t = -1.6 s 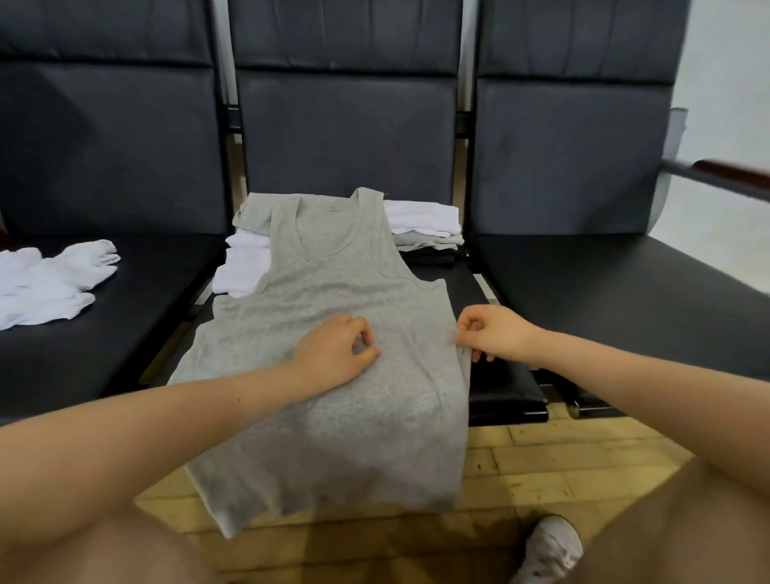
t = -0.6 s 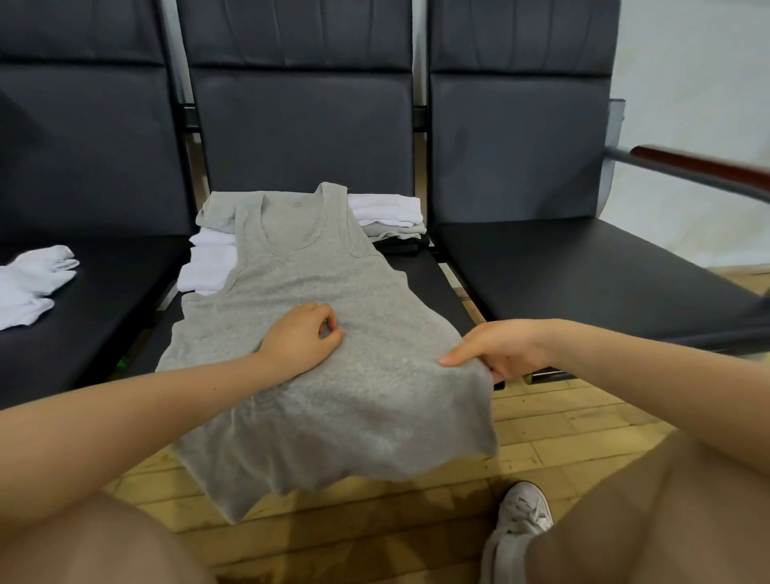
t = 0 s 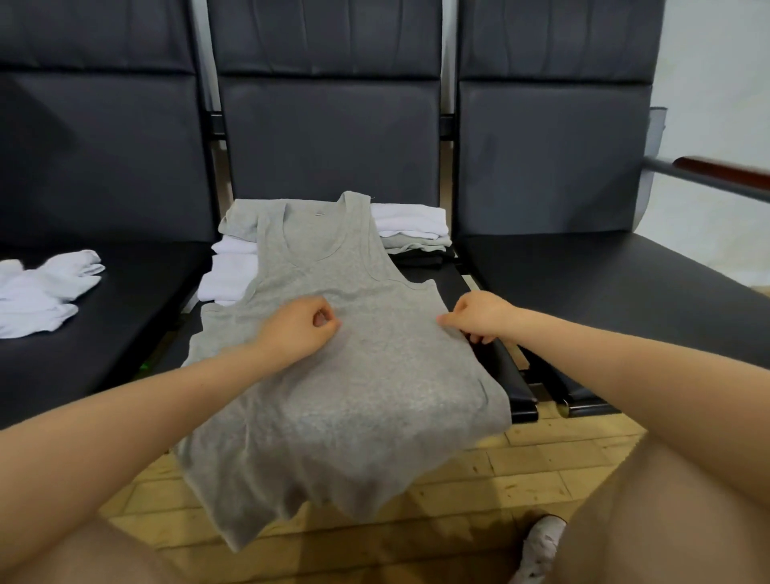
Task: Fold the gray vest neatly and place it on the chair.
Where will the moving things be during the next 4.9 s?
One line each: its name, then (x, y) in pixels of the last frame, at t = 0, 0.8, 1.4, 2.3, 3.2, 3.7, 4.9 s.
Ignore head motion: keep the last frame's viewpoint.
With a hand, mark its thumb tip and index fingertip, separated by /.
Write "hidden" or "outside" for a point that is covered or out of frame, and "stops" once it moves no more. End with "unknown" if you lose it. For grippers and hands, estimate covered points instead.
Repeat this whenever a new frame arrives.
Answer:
gray vest: (346, 361) (332, 350) (331, 323) (342, 354) (352, 378) (334, 347) (346, 359)
left hand: (336, 321)/(330, 325) (215, 297)/(204, 304) (268, 207)/(260, 214) (258, 226)/(266, 222) (293, 286)/(281, 278) (250, 243)/(240, 249) (341, 329)/(331, 321)
right hand: (438, 318)/(460, 331) (391, 278)/(394, 278) (350, 197)/(371, 201) (378, 245)/(379, 249) (375, 291)/(391, 274) (376, 242)/(391, 248) (349, 337)/(362, 335)

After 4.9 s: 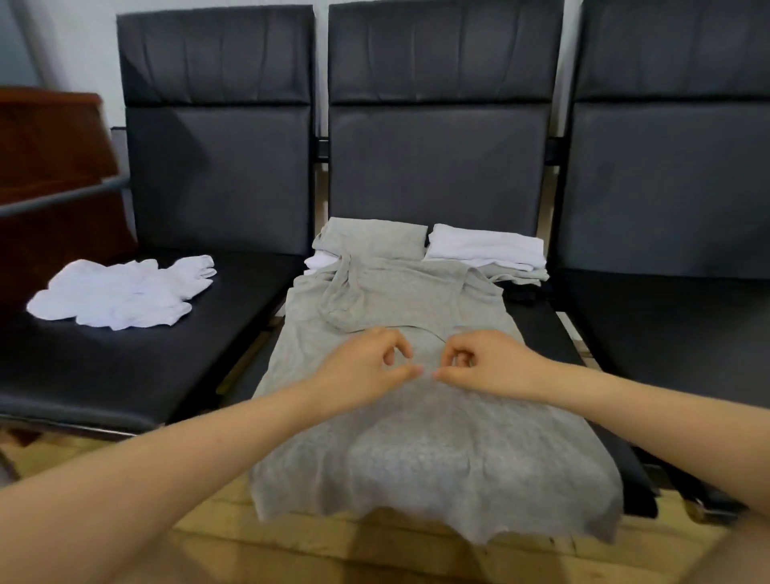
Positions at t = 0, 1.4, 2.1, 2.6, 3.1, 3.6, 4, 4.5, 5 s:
gray vest: (423, 397) (398, 358) (433, 350) (436, 339) (411, 387) (424, 351) (417, 322) (411, 333) (413, 329)
left hand: (422, 365)/(412, 353) (421, 456)/(418, 428) (347, 333)/(333, 344) (302, 309)/(319, 326) (303, 360)/(302, 384) (291, 282)/(294, 299) (307, 249)/(307, 264) (323, 263)/(314, 266) (331, 281)/(323, 271)
right hand: (430, 374)/(444, 374) (446, 428)/(446, 429) (517, 311)/(528, 329) (566, 327)/(546, 333) (522, 412)/(552, 439) (556, 311)/(558, 325) (530, 272)/(535, 290) (503, 295)/(509, 292) (494, 314)/(518, 310)

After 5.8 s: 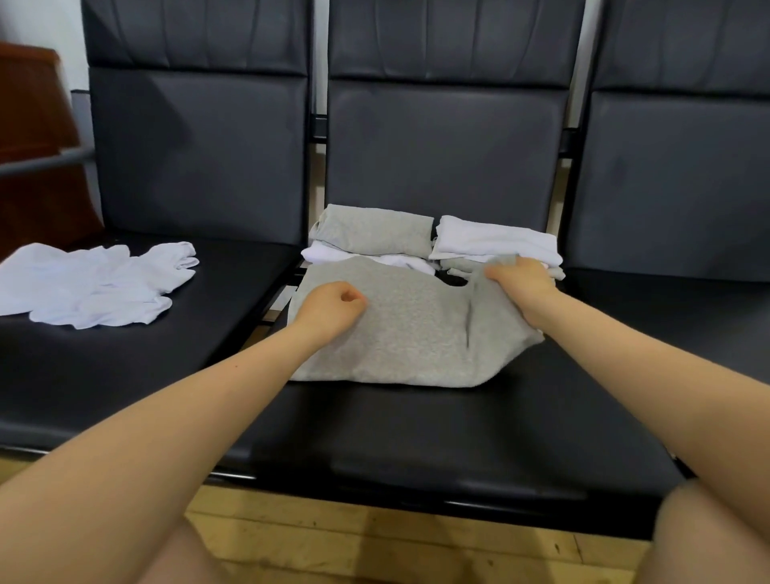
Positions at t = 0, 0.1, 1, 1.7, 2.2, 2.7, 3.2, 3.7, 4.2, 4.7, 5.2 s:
gray vest: (407, 328) (396, 326) (403, 332) (403, 327) (379, 318) (332, 317) (338, 319) (345, 321) (351, 314) (406, 287) (383, 294)
left hand: (362, 296)/(362, 302) (360, 297)/(360, 305) (421, 283)/(413, 289) (401, 297)/(386, 314) (334, 285)/(339, 292) (312, 301)/(307, 316) (320, 296)/(290, 310) (329, 299)/(310, 307) (337, 278)/(329, 272) (377, 253)/(383, 268) (347, 248)/(342, 244)
right hand: (488, 269)/(486, 272) (442, 260)/(445, 276) (463, 318)/(463, 328) (438, 308)/(456, 324) (426, 274)/(426, 278) (362, 308)/(355, 315) (362, 325)/(377, 310) (357, 322)/(385, 333) (353, 297)/(348, 305) (405, 245)/(402, 244) (394, 310)/(385, 311)

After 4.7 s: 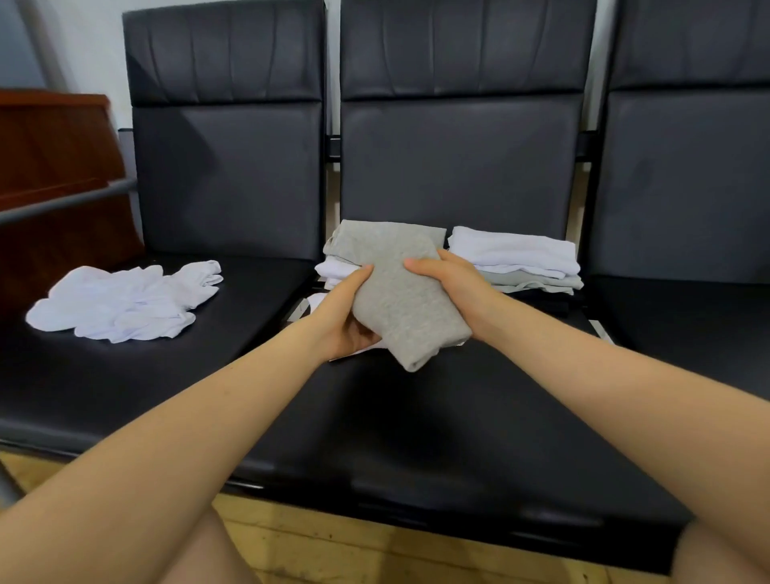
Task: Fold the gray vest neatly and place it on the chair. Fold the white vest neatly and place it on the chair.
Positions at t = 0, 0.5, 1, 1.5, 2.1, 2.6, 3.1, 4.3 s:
gray vest: (403, 301) (381, 308) (390, 282) (394, 318) (382, 304) (326, 301) stops
white vest: (124, 302) (124, 302) (124, 302) (124, 302) (124, 302) (124, 302) (123, 302) (432, 341)
left hand: (377, 267)/(386, 281) (351, 263)/(347, 259) (326, 270)/(323, 271) (356, 311)/(343, 313) (331, 299)/(316, 293) (238, 311)/(237, 305) (87, 337)/(90, 337) (363, 225)/(370, 242)
right hand: (402, 259)/(402, 258) (392, 323)/(387, 324) (447, 263)/(447, 262) (445, 305)/(449, 301) (427, 307)/(436, 299) (351, 288)/(346, 287) (138, 299)/(167, 292) (462, 197)/(456, 204)

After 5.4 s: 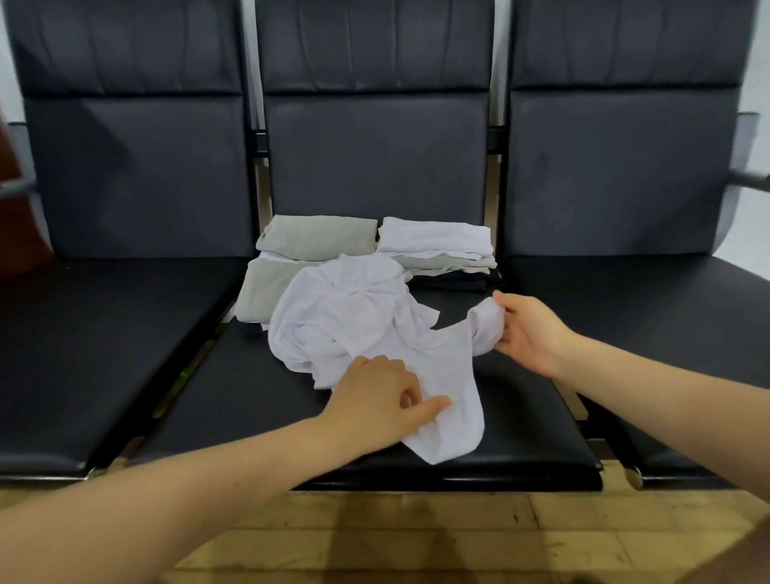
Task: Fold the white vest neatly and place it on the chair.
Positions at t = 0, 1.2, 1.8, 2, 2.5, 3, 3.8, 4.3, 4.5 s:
white vest: (379, 337) (331, 290) outside outside (360, 281) (364, 295) (370, 370) stops
left hand: (450, 396)/(412, 409) (224, 180)/(238, 191) unknown
right hand: (490, 297)/(475, 304) (433, 170)/(413, 177) unknown

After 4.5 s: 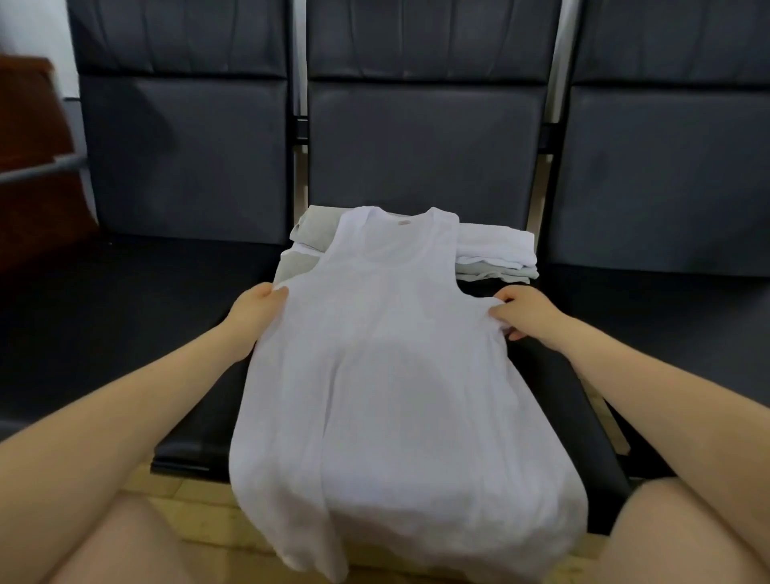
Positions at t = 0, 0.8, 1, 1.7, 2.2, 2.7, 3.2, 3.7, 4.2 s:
white vest: (397, 379) (409, 384) (406, 393) (410, 417) (407, 413) (402, 412) (402, 400) (397, 386) (395, 387)
left hand: (284, 287)/(289, 295) (288, 306)/(275, 298) (295, 326)/(258, 307) (272, 396)/(257, 420) (237, 387)/(238, 402) (230, 399)/(214, 414) (265, 358)/(243, 378) (294, 304)/(285, 304) (280, 299)/(279, 303)
right hand: (493, 311)/(491, 312) (513, 325)/(506, 306) (501, 330)/(511, 306) (519, 452)/(537, 459) (561, 414)/(579, 429) (570, 405)/(584, 419) (518, 365)/(527, 359) (485, 329)/(495, 304) (480, 330)/(483, 310)

